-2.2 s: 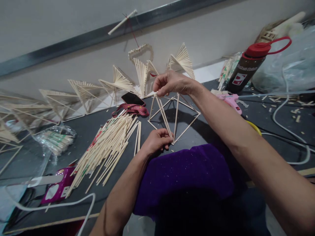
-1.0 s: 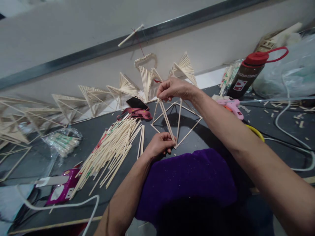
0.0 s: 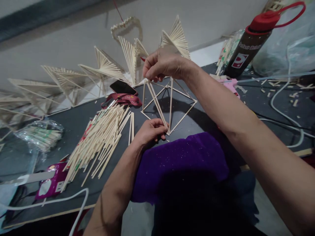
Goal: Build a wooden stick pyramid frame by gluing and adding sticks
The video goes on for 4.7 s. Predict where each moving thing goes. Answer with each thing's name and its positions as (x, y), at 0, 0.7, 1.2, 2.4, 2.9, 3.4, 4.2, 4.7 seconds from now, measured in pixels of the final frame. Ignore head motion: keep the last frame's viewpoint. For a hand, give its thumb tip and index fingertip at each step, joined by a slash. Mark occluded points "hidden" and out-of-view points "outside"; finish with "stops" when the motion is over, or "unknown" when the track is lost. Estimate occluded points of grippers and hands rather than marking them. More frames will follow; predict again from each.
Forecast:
right hand: (147, 79)/(146, 78) (148, 79)/(146, 78) (148, 79)/(147, 77) (149, 79)/(144, 78) (146, 80)/(144, 78) (143, 80)/(143, 78) stops

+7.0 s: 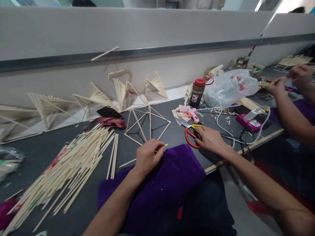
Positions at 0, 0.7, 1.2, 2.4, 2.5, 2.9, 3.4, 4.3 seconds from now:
wooden stick: (143, 155) (141, 156) (142, 149) (130, 142) (129, 141) (128, 140) (131, 141) (132, 142)
scissors with red and yellow handles: (191, 131) (196, 135) (187, 145) (144, 138) (139, 136) (137, 136) (141, 135) (144, 134)
left hand: (162, 147)/(164, 148) (160, 146)/(161, 148) (154, 142)/(155, 142) (124, 133)/(126, 132) (118, 131)/(120, 130) (116, 131)/(118, 129) (119, 132)/(122, 129) (125, 132)/(125, 131)
right hand: (197, 138)/(195, 129) (205, 143)/(200, 128) (191, 156)/(185, 135) (146, 148)/(144, 133) (141, 145)/(139, 136) (141, 142)/(138, 137) (144, 142)/(139, 133) (147, 139)/(143, 134)

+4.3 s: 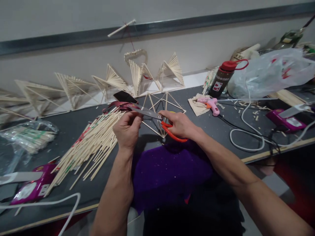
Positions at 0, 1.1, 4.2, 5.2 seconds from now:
wooden stick: (148, 127) (151, 125) hidden (155, 129)

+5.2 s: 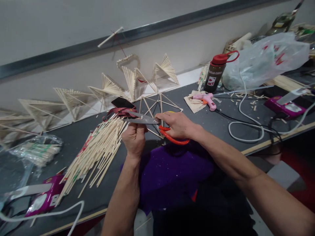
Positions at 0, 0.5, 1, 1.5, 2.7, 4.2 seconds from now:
left hand: (143, 122)/(145, 126) (143, 122)/(145, 123) (144, 124)/(147, 123) (146, 123)/(144, 122) (143, 125)/(147, 131) (147, 123)/(149, 131)

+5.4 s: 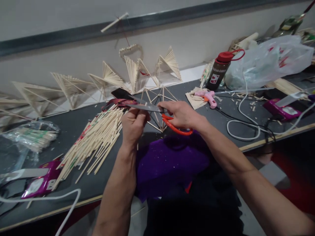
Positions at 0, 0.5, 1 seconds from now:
wooden stick: (150, 124) (102, 61) (99, 102)
scissors with red and yellow handles: (161, 111) (151, 71) (147, 95)
right hand: (163, 118)/(158, 112) (149, 89)/(144, 66) (143, 108)/(140, 88)

